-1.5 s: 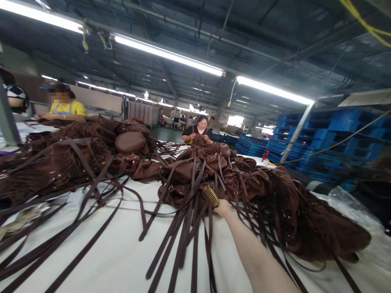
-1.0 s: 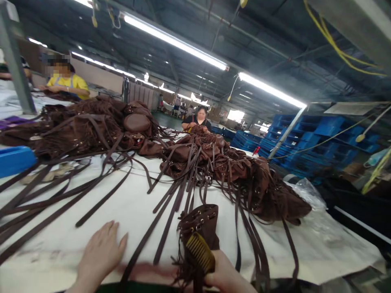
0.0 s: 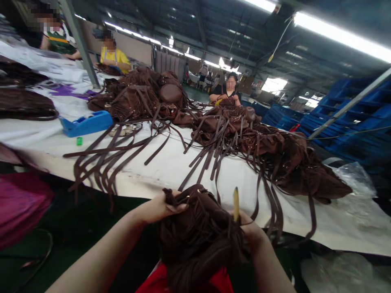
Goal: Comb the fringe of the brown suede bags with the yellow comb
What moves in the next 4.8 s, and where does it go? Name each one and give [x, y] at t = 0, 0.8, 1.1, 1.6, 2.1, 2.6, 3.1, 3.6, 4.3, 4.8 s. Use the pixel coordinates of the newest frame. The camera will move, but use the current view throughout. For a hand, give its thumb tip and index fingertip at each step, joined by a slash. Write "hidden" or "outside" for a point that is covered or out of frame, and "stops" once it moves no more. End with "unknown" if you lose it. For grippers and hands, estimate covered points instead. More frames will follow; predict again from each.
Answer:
yellow comb: hidden [161, 219] [178, 215] [153, 231] [176, 218] [188, 213] [172, 224] [184, 221] [169, 251] [173, 247]
brown suede fringed bag: [199, 240] [131, 270] [135, 262] [130, 280] [137, 275] [163, 259] [150, 285] outside stops
left hand: [189, 210]/[190, 209] [153, 238]/[155, 236] [143, 236]/[147, 231] [135, 233]/[149, 226] [144, 230]/[151, 226] [145, 247]/[154, 211] [154, 202]/[167, 206] [175, 292]/[179, 291] [177, 266]/[172, 280] [179, 265]/[173, 278]

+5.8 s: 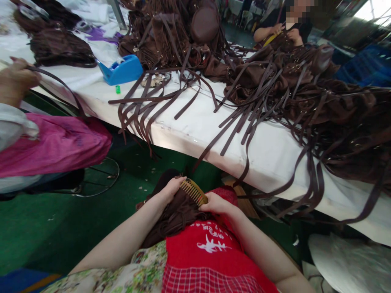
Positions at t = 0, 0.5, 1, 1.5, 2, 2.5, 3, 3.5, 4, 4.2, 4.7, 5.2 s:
yellow comb: [194, 192] [202, 186] [203, 186] [202, 179] [209, 172] [195, 194] [212, 183] [202, 188] [224, 173] [227, 172] [226, 161] [210, 168]
brown suede fringed bag: [174, 216] [172, 215] [169, 214] [167, 212] [171, 213] [169, 213] [168, 214] [154, 186] [136, 153] [158, 173] [191, 181] [197, 184]
left hand: [188, 177]/[187, 181] [196, 194]/[198, 199] [197, 197]/[202, 193] [194, 179]/[199, 178] [204, 202]/[198, 208] [201, 204]/[203, 206] [204, 197]/[196, 206] unknown
right hand: [200, 211]/[198, 210] [206, 206]/[202, 202] [204, 205]/[202, 195] [197, 201]/[196, 197] [207, 183]/[206, 179] [204, 199]/[205, 202] [219, 190]/[218, 194] [212, 195]/[211, 196] [229, 182]/[222, 185] [222, 184]/[221, 178] [217, 171]/[220, 166] [213, 178]/[212, 169]

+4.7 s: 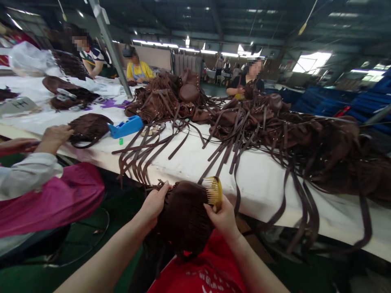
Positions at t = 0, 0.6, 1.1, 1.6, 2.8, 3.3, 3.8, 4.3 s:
yellow comb: [214, 193] [201, 202] hidden hidden [196, 226] [202, 220] [208, 214] [193, 232]
brown suede fringed bag: [183, 217] [189, 220] [184, 226] [179, 233] hidden hidden hidden [172, 267]
left hand: [173, 183]/[177, 190] [173, 190]/[179, 194] [162, 183]/[155, 169] [204, 216]/[202, 230] [202, 239]/[207, 237] unknown
right hand: [207, 204]/[210, 198] [205, 212]/[203, 203] unknown

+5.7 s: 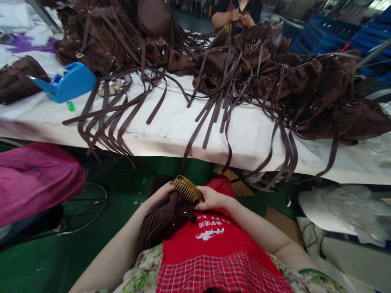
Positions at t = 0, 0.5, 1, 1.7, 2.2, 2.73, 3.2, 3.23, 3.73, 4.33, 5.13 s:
yellow comb: [189, 190] [189, 194] [196, 178] [192, 177] [190, 186] [190, 186] [203, 170] [203, 170] [185, 189] [194, 187] [205, 184]
brown suede fringed bag: [166, 218] [165, 217] [167, 217] [166, 223] [170, 223] [169, 226] [165, 224] [165, 224] [168, 225] [170, 228] [172, 223]
left hand: [182, 187]/[184, 186] [177, 185]/[180, 184] [178, 211]/[189, 202] [192, 198]/[191, 203] [199, 192]/[192, 203] [202, 201]/[195, 209] [191, 191]/[186, 199] [190, 192]/[186, 199] [194, 192]/[191, 202] [202, 203]/[197, 208] [196, 192]/[189, 203]
right hand: [194, 210]/[189, 198] [196, 214]/[194, 210] [203, 198]/[203, 197] [203, 181]/[200, 183] [200, 188]/[202, 189] [198, 186]/[200, 188] [208, 176]/[206, 185] [208, 177]/[206, 186] [196, 192]/[198, 194] unknown

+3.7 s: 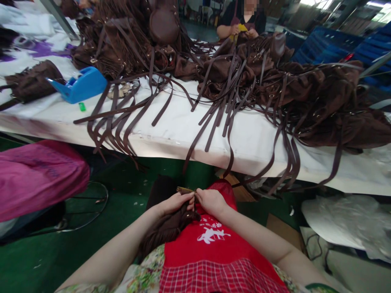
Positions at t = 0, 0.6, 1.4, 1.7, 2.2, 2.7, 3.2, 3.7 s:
yellow comb: [186, 191] [195, 189] [206, 187] [194, 184] [188, 191] [196, 182] [189, 191] [208, 174]
left hand: [195, 194]/[191, 204] [202, 206]/[198, 210] [198, 194]/[190, 205] [193, 189]/[187, 201] [199, 200]/[199, 203] [199, 197]/[193, 206] [201, 202]/[202, 200] [200, 202]/[194, 209]

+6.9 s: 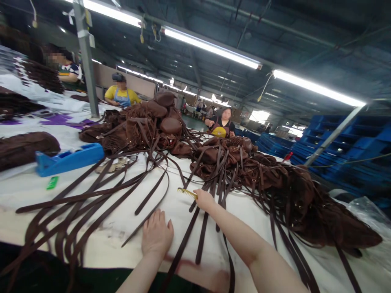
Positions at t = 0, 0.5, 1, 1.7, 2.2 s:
yellow comb: [188, 193] [197, 172] [196, 191] [269, 229] [285, 236]
brown suede fringed bag: [209, 164] [209, 160] [196, 185] [220, 256] [238, 205]
right hand: [198, 198]/[195, 193] [195, 175]/[197, 177] [198, 201]/[201, 200] [252, 248]/[251, 253] [280, 220]/[285, 229]

